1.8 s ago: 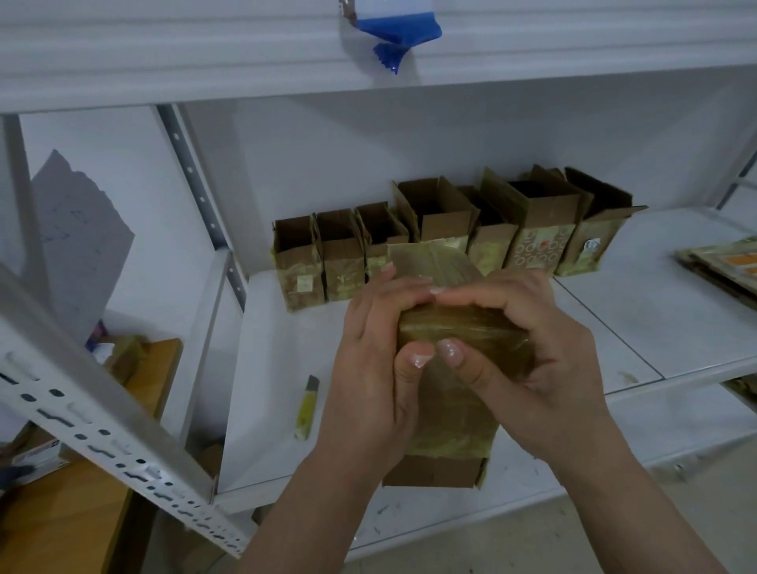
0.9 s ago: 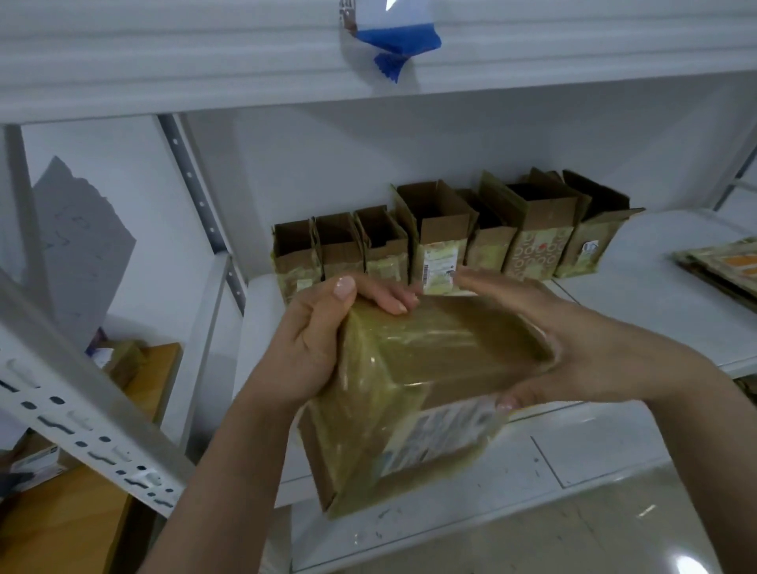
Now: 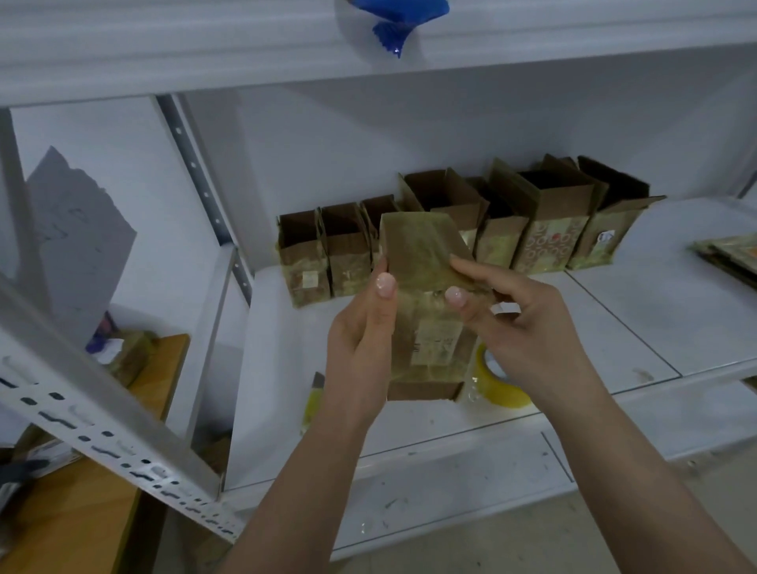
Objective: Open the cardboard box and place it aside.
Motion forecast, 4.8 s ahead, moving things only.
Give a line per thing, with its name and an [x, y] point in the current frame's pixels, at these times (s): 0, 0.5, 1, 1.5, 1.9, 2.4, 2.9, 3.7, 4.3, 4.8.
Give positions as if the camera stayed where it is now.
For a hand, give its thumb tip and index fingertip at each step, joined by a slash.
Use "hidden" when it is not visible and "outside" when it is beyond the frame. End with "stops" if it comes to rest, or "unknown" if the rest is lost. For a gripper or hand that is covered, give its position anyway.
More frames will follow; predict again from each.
small brown cardboard box with white labels: [428, 308] [422, 316] [437, 321] [441, 343] [423, 328] [438, 346] [440, 353] [442, 353] [438, 368] [406, 348]
left hand: [388, 278]/[411, 249] [415, 291]/[375, 240] [383, 274]/[396, 234] [402, 273]/[394, 239] [374, 260]/[393, 246] [394, 276]/[411, 261] [408, 279]/[421, 262] [446, 323]/[432, 264] [438, 331]/[438, 275] [384, 299]/[388, 268]
right hand: [454, 289]/[448, 254] [445, 293]/[447, 254] [460, 280]/[464, 236] [453, 279]/[449, 240] [501, 244]/[464, 232] [486, 265]/[465, 244] [469, 281]/[457, 258] [433, 292]/[430, 287] [413, 300]/[416, 305] [434, 298]/[441, 265]

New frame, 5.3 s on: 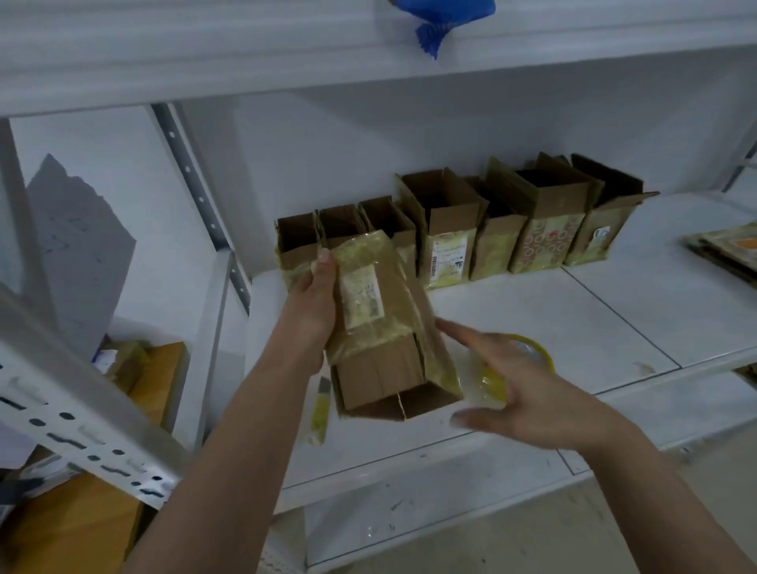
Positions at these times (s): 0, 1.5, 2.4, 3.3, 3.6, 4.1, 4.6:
small brown cardboard box with white labels: [381, 325] outside [739, 266] [642, 209] [642, 206] stops
left hand: [324, 244]/[357, 269] [738, 279]/[729, 297] [739, 232]/[719, 259] [602, 223]/[611, 200] [604, 216]/[615, 197] [709, 208]/[691, 217] outside
right hand: [442, 419]/[436, 317] outside outside/[744, 258] [667, 185]/[661, 204] [670, 184]/[662, 206] [731, 221]/[728, 210] outside

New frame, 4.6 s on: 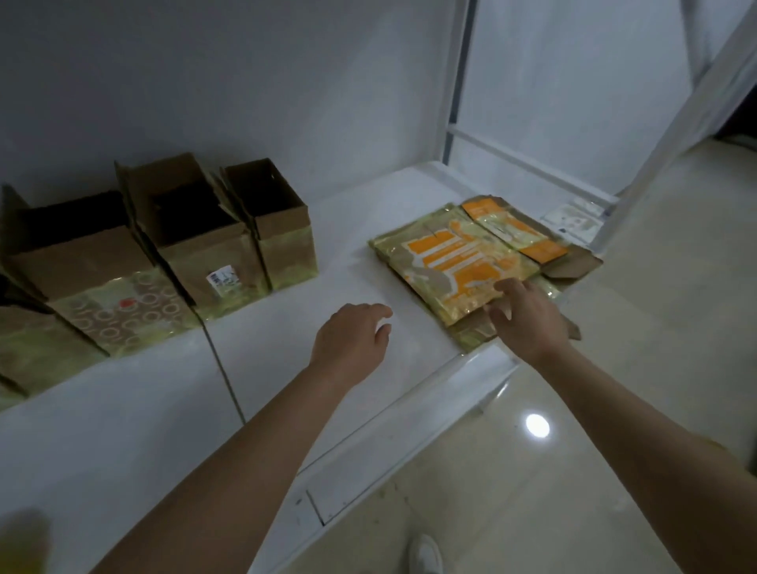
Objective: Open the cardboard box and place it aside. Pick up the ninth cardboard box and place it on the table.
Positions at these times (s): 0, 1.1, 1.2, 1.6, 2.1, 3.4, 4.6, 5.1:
orange-printed cardboard box: [464, 254] [475, 229] [476, 228] [460, 209] [401, 152] [242, 403] outside outside
left hand: [387, 317]/[389, 302] [452, 235]/[449, 233] [451, 234]/[448, 228] [432, 213]/[432, 205] [368, 165]/[367, 150] [32, 457]/[23, 441] unknown
right hand: [487, 307]/[497, 285] [518, 267]/[504, 244] [525, 266]/[512, 236] [496, 291]/[499, 267] [477, 315]/[474, 285] [331, 413]/[364, 386] outside outside

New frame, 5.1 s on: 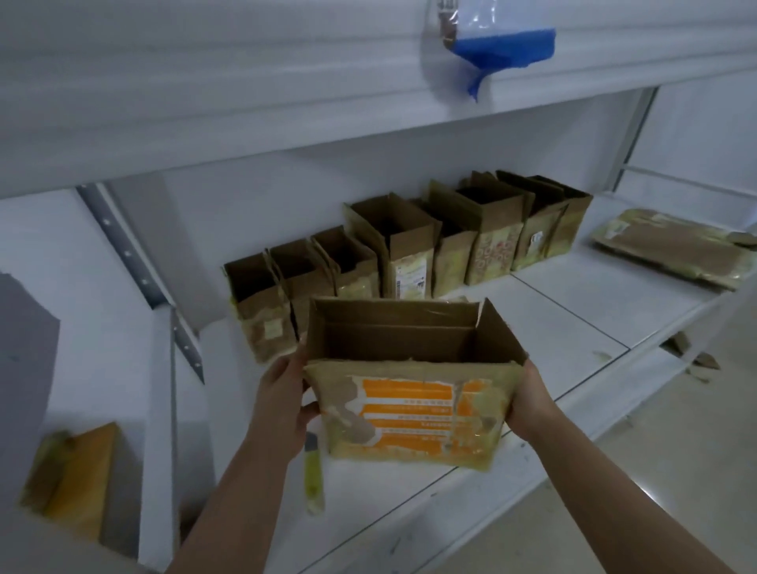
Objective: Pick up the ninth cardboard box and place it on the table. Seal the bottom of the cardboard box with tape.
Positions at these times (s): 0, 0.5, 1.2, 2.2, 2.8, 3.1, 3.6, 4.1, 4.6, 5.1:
orange-printed cardboard box: [414, 388] [405, 392] [401, 396] [405, 391] [408, 390] [407, 390] [409, 391] [395, 399] [402, 397] [402, 397]
yellow tape roll: hidden hidden hidden hidden [506, 377] [517, 380] [491, 310] [428, 324] [421, 319] [430, 326]
left hand: [306, 346]/[321, 355] [346, 350]/[336, 353] [292, 345]/[320, 340] [434, 349]/[420, 314] [434, 348]/[419, 314] [433, 350]/[419, 314] [448, 342]/[420, 289] [388, 309]/[402, 294] [339, 296]/[370, 298] [372, 298]/[348, 286]
right hand: [501, 330]/[470, 343] [478, 339]/[459, 338] [480, 339]/[471, 342] [481, 340]/[483, 329] [505, 405]/[481, 385] [523, 401]/[499, 396] [478, 338]/[491, 339] [407, 352]/[431, 354] [400, 298]/[418, 313] [430, 299]/[413, 307]

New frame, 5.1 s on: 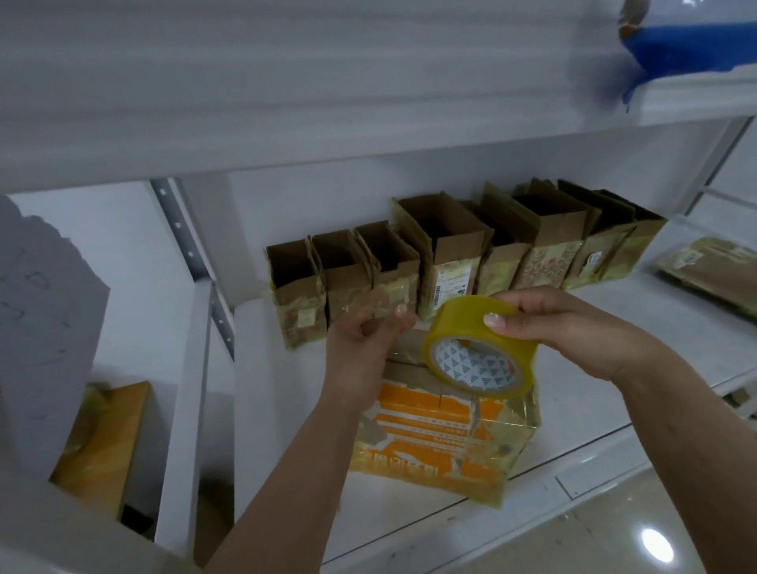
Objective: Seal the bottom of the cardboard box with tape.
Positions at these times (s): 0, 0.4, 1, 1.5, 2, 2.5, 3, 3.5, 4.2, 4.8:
orange-printed cardboard box: [435, 424] [435, 424] [439, 420] [439, 421] [440, 420] [448, 422] [449, 424] [454, 423] [462, 422] [483, 420]
yellow tape roll: [479, 349] [468, 349] [447, 350] [447, 349] [448, 351] [444, 348] [461, 356] [558, 381] [648, 444] [614, 444]
left hand: [417, 307]/[390, 289] [342, 291]/[330, 263] [344, 355]/[348, 353] [349, 358]/[379, 376] [354, 384]/[371, 381] [380, 320]/[383, 333] [385, 332]/[370, 338] [418, 347]/[373, 332] [431, 343]/[391, 329] [476, 337]/[422, 278]
right hand: [484, 320]/[461, 324] [439, 321]/[436, 326] [399, 314]/[412, 315] [400, 304]/[410, 309] [407, 302]/[414, 311] [438, 314]/[428, 308] [470, 321]/[464, 345] [562, 339]/[566, 365] [559, 387]/[639, 410] [556, 395]/[606, 414]

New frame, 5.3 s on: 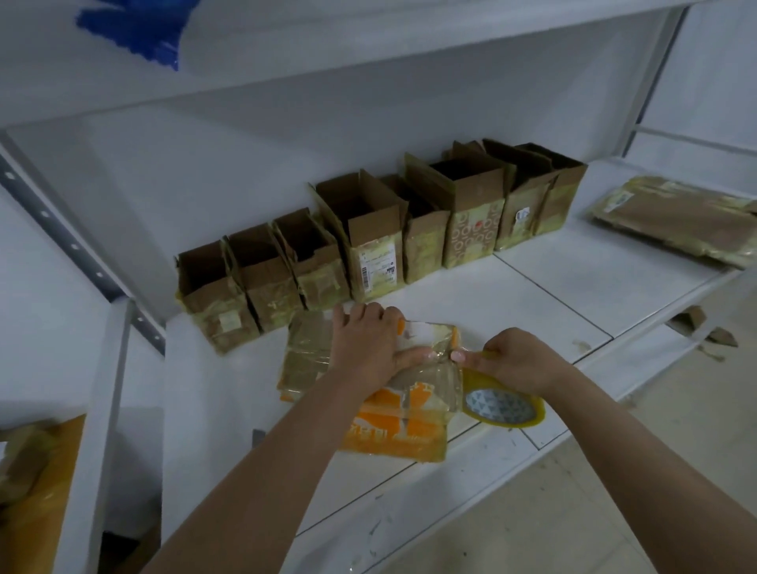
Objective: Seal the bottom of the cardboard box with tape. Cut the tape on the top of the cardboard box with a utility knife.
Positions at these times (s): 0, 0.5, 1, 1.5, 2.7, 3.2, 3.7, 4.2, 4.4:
orange-printed cardboard box: [373, 385] [377, 377] [341, 373] [328, 373] [373, 392] [375, 394] [379, 390] [385, 394] [383, 394]
yellow tape roll: [500, 398] [493, 383] [451, 390] [434, 397] [500, 407] [541, 435] [549, 414] [544, 429] [538, 429]
yellow-green utility knife: [258, 440] [258, 440] [258, 440] [255, 458] [436, 332] [448, 341] [477, 363] [478, 350] [461, 338]
left hand: [433, 350]/[397, 319] [449, 319]/[425, 301] [267, 370]/[256, 351] [249, 449]/[244, 456] [437, 325]/[439, 355] [444, 336]/[437, 365] [467, 355]/[451, 358] [466, 341]/[454, 365] [468, 338]/[444, 356]
right hand: [451, 353]/[496, 376] [445, 336]/[489, 360] [408, 340]/[457, 359] [394, 342]/[437, 370] [484, 378]/[479, 365] [489, 382]/[493, 386] [505, 361]/[497, 375] [504, 363]/[500, 381] [502, 366]/[496, 386]

